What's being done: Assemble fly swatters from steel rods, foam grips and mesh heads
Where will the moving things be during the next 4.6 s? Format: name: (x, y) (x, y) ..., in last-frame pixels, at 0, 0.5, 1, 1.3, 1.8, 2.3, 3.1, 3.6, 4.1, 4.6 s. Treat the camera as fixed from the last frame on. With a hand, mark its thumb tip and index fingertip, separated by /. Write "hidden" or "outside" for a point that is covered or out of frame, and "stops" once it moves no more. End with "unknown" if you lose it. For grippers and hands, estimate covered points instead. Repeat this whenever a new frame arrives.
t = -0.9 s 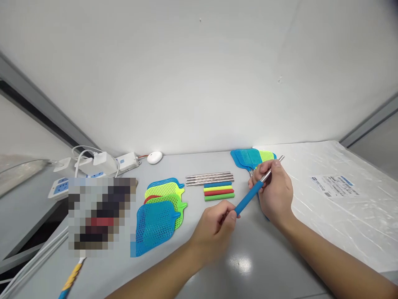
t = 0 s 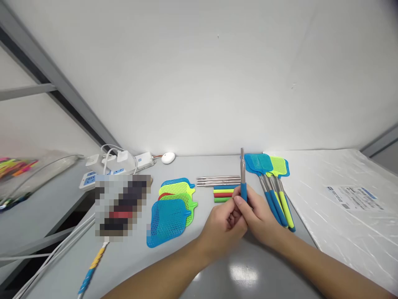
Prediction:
steel rod with blue foam grip: (244, 188) (261, 183) (224, 211) (225, 209) (231, 205) (230, 204) (230, 204) (229, 204) (230, 205) (229, 211)
blue mesh swatter head: (168, 220) (168, 220) (178, 220) (178, 229) (163, 210) (177, 202) (178, 201) (179, 202) (181, 204) (183, 205)
left hand: (245, 212)/(242, 220) (222, 195)/(226, 198) (181, 208)/(179, 207) (180, 206)/(178, 211) (163, 173)/(161, 189) (178, 170)/(169, 184) (178, 168)/(170, 182) (180, 169)/(175, 183) (182, 169)/(175, 184) (186, 171)/(179, 187)
right hand: (237, 195)/(235, 200) (250, 192)/(242, 186) (223, 217)/(220, 209) (225, 215)/(223, 210) (229, 213)/(229, 210) (235, 210)/(228, 203) (237, 207)/(233, 201) (243, 207)/(234, 205) (240, 207)/(233, 204) (231, 213)/(235, 227)

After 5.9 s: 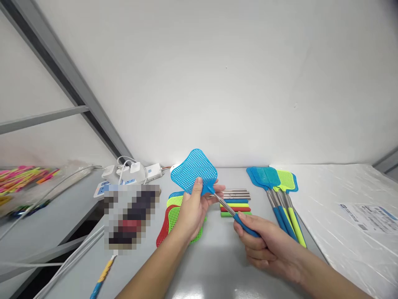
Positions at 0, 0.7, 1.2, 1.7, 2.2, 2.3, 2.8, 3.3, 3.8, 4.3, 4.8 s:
steel rod with blue foam grip: (240, 221) (252, 244) (257, 243) (259, 239) (254, 228) (257, 232) (238, 217) (241, 214) (233, 213) (237, 207) (229, 216)
blue mesh swatter head: (194, 172) (217, 182) (218, 184) (216, 181) (207, 177) (215, 184) (182, 163) (182, 158) (158, 166) (123, 174) (92, 180)
left hand: (202, 180)/(212, 180) (231, 200)/(240, 207) (236, 207)/(243, 215) (236, 202)/(243, 213) (232, 199)/(237, 201) (238, 204)/(243, 204) (205, 181)/(211, 183) (236, 199)/(237, 202) (225, 194)/(224, 216) (190, 183)/(195, 202) (236, 206)/(228, 225)
right hand: (240, 213)/(242, 234) (238, 216)/(235, 239) (240, 213)/(232, 228) (240, 212)/(240, 231) (238, 218)/(236, 225) (237, 218)/(232, 222) (235, 216)/(244, 234) (239, 218)/(241, 228) (237, 220)/(244, 227) (255, 215)/(266, 224) (244, 222)/(253, 229)

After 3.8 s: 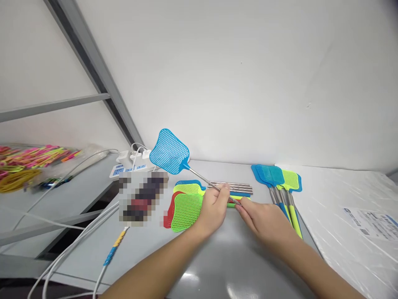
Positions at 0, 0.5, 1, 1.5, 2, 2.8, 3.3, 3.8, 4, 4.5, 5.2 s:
steel rod with blue foam grip: (235, 202) (240, 196) (231, 204) (232, 194) (226, 202) (222, 199) (225, 191) (220, 201) (218, 197) (215, 184) (213, 197)
blue mesh swatter head: (170, 152) (139, 156) (114, 157) (115, 144) (100, 167) (113, 163) (108, 151) (101, 162) (97, 156) (82, 152) (78, 157)
left hand: (229, 183)/(227, 203) (197, 170)/(201, 187) (239, 195)/(230, 212) (214, 175)/(209, 193) (240, 195)/(231, 211) (240, 193)/(231, 211) (221, 178)/(211, 194) (239, 194)/(230, 212) (234, 190)/(223, 207) (213, 174)/(206, 192) (239, 194)/(228, 211)
right hand: (238, 208)/(245, 216) (256, 206)/(266, 215) (245, 211)/(253, 219) (253, 206)/(264, 215) (245, 209)/(245, 208) (241, 209)/(244, 213) (255, 200)/(258, 209) (243, 209)/(243, 211) (244, 207)/(249, 212) (259, 194)/(265, 201) (243, 207)/(249, 212)

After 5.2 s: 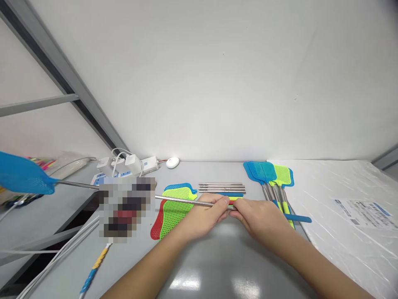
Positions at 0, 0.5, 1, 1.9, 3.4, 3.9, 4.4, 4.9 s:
steel rod with blue foam grip: (202, 203) (195, 191) (198, 196) (198, 190) (198, 199) (204, 187) (207, 183) (214, 191)
blue mesh swatter head: (22, 175) (4, 176) (22, 163) (11, 163) (34, 169) (57, 163) (56, 168) (89, 185)
left hand: (229, 198)/(219, 218) (209, 183)/(200, 202) (220, 187)/(213, 210) (214, 183)/(210, 202) (233, 198)/(226, 219) (202, 179)/(193, 195) (198, 176)/(193, 196) (210, 185)/(207, 206)
right hand: (234, 211)/(241, 216) (247, 198)/(254, 203) (238, 206)/(249, 211) (249, 200)/(258, 207) (243, 205)/(249, 211) (257, 192)/(267, 200) (264, 183)/(277, 194) (263, 184)/(278, 198)

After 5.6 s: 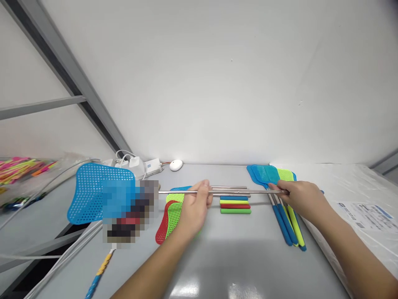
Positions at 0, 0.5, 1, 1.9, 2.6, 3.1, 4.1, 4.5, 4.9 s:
steel rod with blue foam grip: (227, 192) (230, 198) (249, 192) (239, 192) (232, 211) (227, 216) (308, 223) (302, 217) (298, 219)
blue mesh swatter head: (101, 194) (123, 196) (148, 187) (141, 188) (157, 184) (170, 186) (273, 164) (271, 172) (268, 173)
left hand: (207, 180)/(203, 198) (220, 187)/(216, 206) (168, 175)/(188, 181) (161, 177)/(181, 178) (175, 180)/(191, 173) (189, 184)/(206, 176) (247, 219)/(243, 231) (236, 207)/(228, 220) (237, 206)/(225, 220)
right hand: (274, 185)/(289, 195) (260, 194)/(275, 204) (270, 191)/(283, 199) (262, 194)/(274, 202) (241, 223)/(258, 232) (234, 220)/(252, 242) (304, 213)/(293, 200) (303, 207)/(297, 200) (295, 213)/(294, 208)

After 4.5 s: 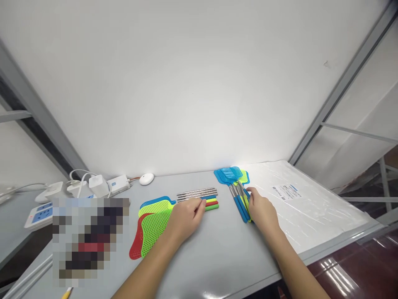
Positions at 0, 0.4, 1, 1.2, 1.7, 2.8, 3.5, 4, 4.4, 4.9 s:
steel rod with blue foam grip: (247, 198) (245, 199) (245, 199) (245, 198) (233, 194) (233, 194) (233, 194) hidden hidden hidden
green foam grip: (211, 208) (211, 208) (211, 208) (211, 208) (211, 208) (209, 218) stops
bare steel rod: hidden hidden hidden hidden hidden (202, 173) (239, 180) (232, 185) (236, 187) (240, 191)
left hand: (205, 203)/(200, 216) (206, 202)/(198, 215) (204, 201)/(196, 214) (203, 201)/(194, 212) (192, 198)/(186, 209) (209, 223)/(205, 224) (214, 193)/(216, 201) (221, 209)/(218, 219) (219, 208)/(217, 219) (222, 213)/(214, 224)
right hand: (251, 194)/(248, 190) (247, 200)/(247, 197) (246, 201)/(246, 198) (248, 198)/(247, 198) (226, 197)/(225, 199) (202, 175)/(203, 174) (239, 176)/(236, 179) (236, 177)/(233, 183) (237, 183)/(235, 188) (239, 189)/(237, 193)

